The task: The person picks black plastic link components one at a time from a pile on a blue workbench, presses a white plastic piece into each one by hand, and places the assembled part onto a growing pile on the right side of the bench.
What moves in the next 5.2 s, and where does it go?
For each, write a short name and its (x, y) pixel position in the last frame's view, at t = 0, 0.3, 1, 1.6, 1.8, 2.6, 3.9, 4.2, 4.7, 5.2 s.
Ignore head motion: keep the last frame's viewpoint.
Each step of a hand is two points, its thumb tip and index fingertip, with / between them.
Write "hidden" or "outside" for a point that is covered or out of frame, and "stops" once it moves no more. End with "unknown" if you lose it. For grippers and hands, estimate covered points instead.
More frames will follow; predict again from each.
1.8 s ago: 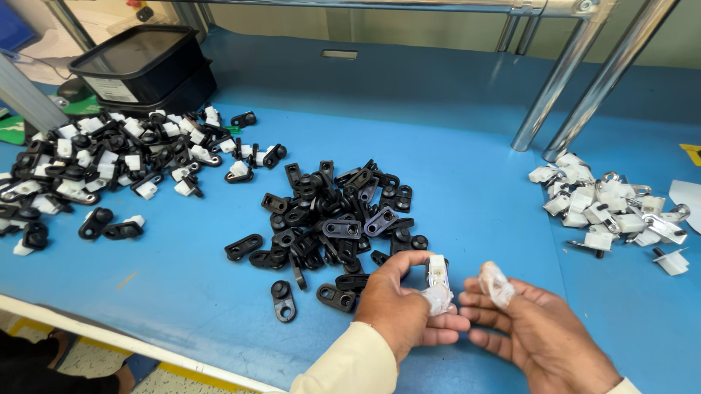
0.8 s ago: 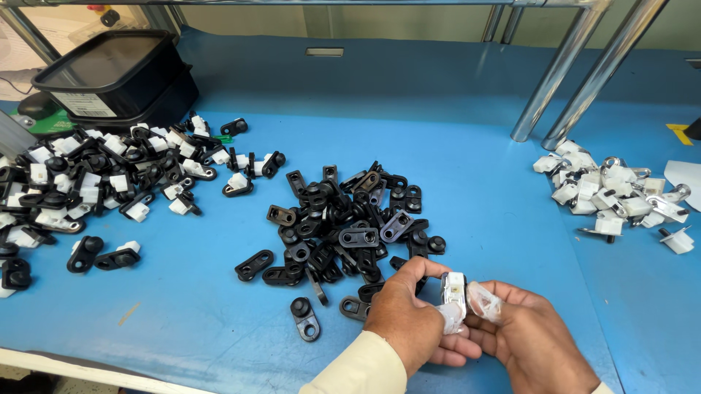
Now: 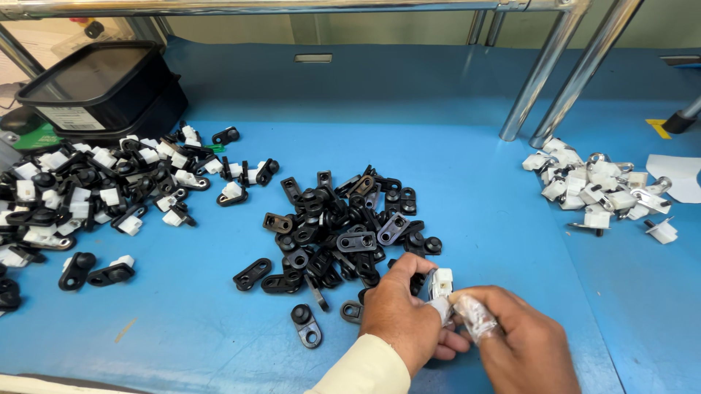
black link with white insert: (440, 290) (457, 286) (453, 288) (443, 283) (438, 274) (456, 279) (464, 289) (471, 298) (463, 286) (468, 301)
left hand: (444, 305)/(438, 269) (444, 308)/(449, 266) (450, 310)/(449, 271) (440, 302)/(441, 264) (436, 299)/(432, 257) (457, 301)/(449, 266) (441, 300)/(454, 287) (449, 303)/(455, 290) (453, 287)/(451, 283) (462, 296)/(463, 292)
right hand: (483, 313)/(468, 296) (483, 289)/(465, 298) (476, 288)/(454, 300) (485, 317)/(469, 286) (482, 300)/(466, 298) (485, 297)/(467, 299) (496, 293)/(475, 300) (498, 300)/(482, 297) (500, 299)/(493, 284) (494, 301)/(482, 309)

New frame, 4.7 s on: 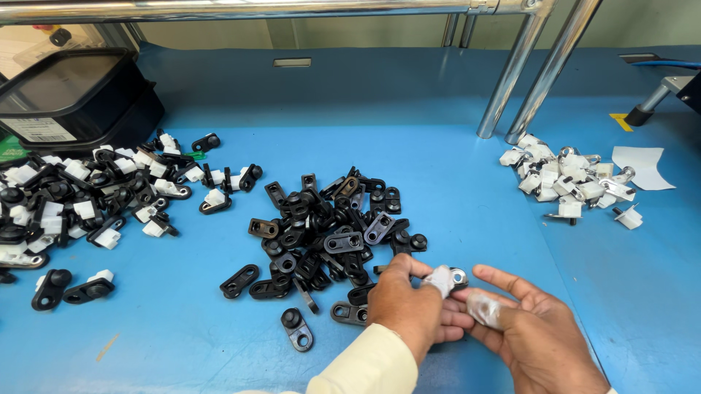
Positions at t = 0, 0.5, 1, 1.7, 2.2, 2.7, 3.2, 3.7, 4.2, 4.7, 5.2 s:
black link with white insert: (449, 279) (454, 294) (463, 290) (465, 289) (464, 290) (469, 288) (466, 285) (471, 282) (463, 277) (427, 279) (187, 253)
left hand: (439, 281)/(437, 277) (449, 289)/(450, 285) (463, 292)/(458, 289) (462, 289)/(457, 289) (457, 290)/(454, 288) (458, 276)/(453, 284) (473, 278)/(464, 277) (457, 287)/(458, 273) (442, 289)/(444, 274) (421, 303)/(414, 269) (186, 273)/(168, 253)
right hand: (485, 290)/(478, 276) (479, 293)/(469, 301) (495, 282)/(491, 285) (489, 282)/(476, 288) (497, 294)/(478, 290) (511, 268)/(481, 287) (502, 291)/(485, 287) (505, 282)/(494, 278) (493, 275)/(480, 273) (458, 283)/(449, 274) (448, 314)/(438, 306)

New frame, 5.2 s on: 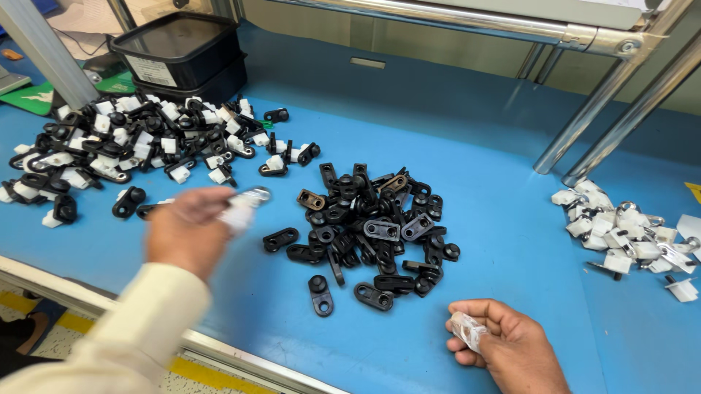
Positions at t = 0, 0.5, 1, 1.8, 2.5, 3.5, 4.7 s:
black link with white insert: (248, 199) (151, 185) stops
black oval link: (321, 295) (321, 295) (316, 287) (338, 288) (387, 294) (475, 341) (496, 328)
white plastic piece with metal plate: hidden hidden hidden hidden hidden (528, 264) (516, 318)
left hand: (243, 215)/(232, 195) (142, 197)/(129, 168) (316, 291)/(314, 267) (330, 311)/(333, 287) (397, 308)/(392, 296) (471, 330)/(465, 318) (489, 314)/(479, 304)
right hand: (464, 324)/(456, 314) (459, 322)/(455, 315) (392, 308)/(391, 287) (516, 238)/(513, 221) (539, 270)/(540, 250) (539, 279)/(539, 243) (516, 326)/(525, 308)

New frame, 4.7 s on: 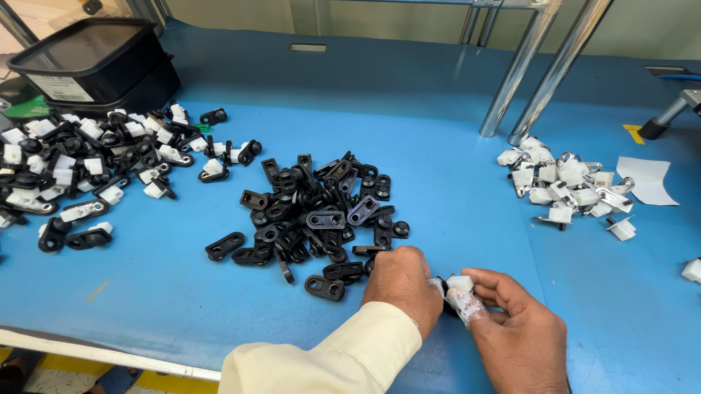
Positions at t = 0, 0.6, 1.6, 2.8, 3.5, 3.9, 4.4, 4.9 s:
black oval link: (447, 298) (443, 288) (453, 290) (447, 285) (440, 281) (440, 277) stops
white plastic piece with metal plate: (460, 286) (450, 290) (457, 276) (459, 274) (450, 279) (451, 272) (448, 271) (444, 268)
left hand: (431, 287)/(423, 279) (433, 288)/(424, 282) (440, 291)/(430, 277) (425, 276)/(415, 277) (434, 274)/(421, 276) (437, 281)/(427, 268) (437, 289)/(429, 261) (429, 274)/(422, 273)
right hand: (459, 294)/(468, 275) (456, 309)/(449, 271) (467, 275)/(459, 264) (474, 289)/(468, 258) (466, 298)/(456, 264) (458, 281)/(456, 256) (467, 270)/(457, 258) (462, 264)/(449, 261)

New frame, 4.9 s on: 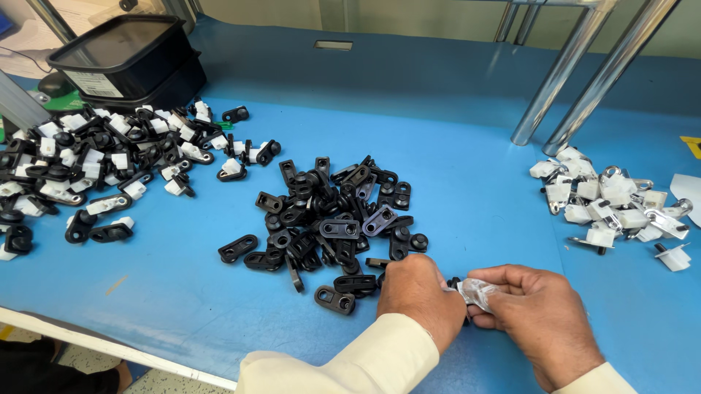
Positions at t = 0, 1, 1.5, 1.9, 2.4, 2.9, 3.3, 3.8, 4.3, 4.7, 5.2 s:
black oval link: (458, 295) (442, 286) (449, 291) (432, 293) (426, 287) (439, 286) (448, 280) (456, 277) (460, 294) (453, 289) (454, 280)
white plastic piece with metal plate: (463, 290) (451, 280) (458, 288) (443, 292) (435, 281) (450, 284) (459, 277) (468, 275) (459, 291) (457, 293) (450, 281)
left hand: (446, 297)/(439, 295) (440, 305)/(442, 265) (458, 312)/(457, 278) (422, 322)/(433, 282) (436, 302)/(425, 269) (436, 307)/(438, 270) (442, 305)/(448, 266) (451, 305)/(453, 263) (451, 291)/(460, 279) (453, 310)/(461, 283) (439, 282)/(437, 279)
right hand: (484, 287)/(470, 282) (494, 274)/(482, 280) (475, 291)/(466, 303) (469, 303)/(454, 301) (472, 300)/(457, 299) (472, 306)/(460, 297) (481, 306)/(468, 299) (494, 304)/(476, 304) (520, 296)/(487, 308) (498, 302)/(481, 305) (499, 286)/(474, 295)

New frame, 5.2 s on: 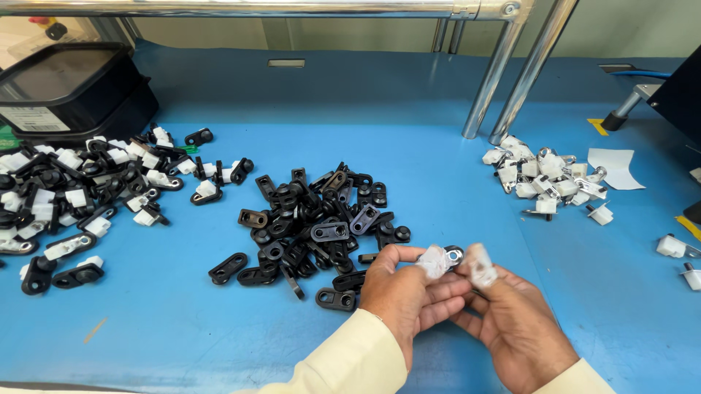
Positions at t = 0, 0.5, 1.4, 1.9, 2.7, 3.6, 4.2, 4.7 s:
black oval link: (446, 257) (439, 264) (439, 265) (444, 268) (448, 265) (448, 274) (447, 277) (439, 268)
white plastic piece with metal plate: (442, 258) (441, 266) (443, 270) (450, 272) (450, 270) (446, 270) (445, 272) (441, 273)
left hand: (435, 259)/(432, 258) (440, 273)/(434, 264) (446, 279)/(437, 268) (434, 289)/(433, 276) (429, 281)/(437, 277) (439, 271)/(437, 277) (438, 268)/(433, 279) (445, 281)/(432, 267)
right hand: (483, 255)/(462, 269) (475, 263)/(456, 278) (470, 263)/(456, 273) (463, 269)/(455, 274) (466, 278)/(455, 271) (464, 283)/(458, 273) (474, 273)/(460, 270) (470, 273)/(453, 267)

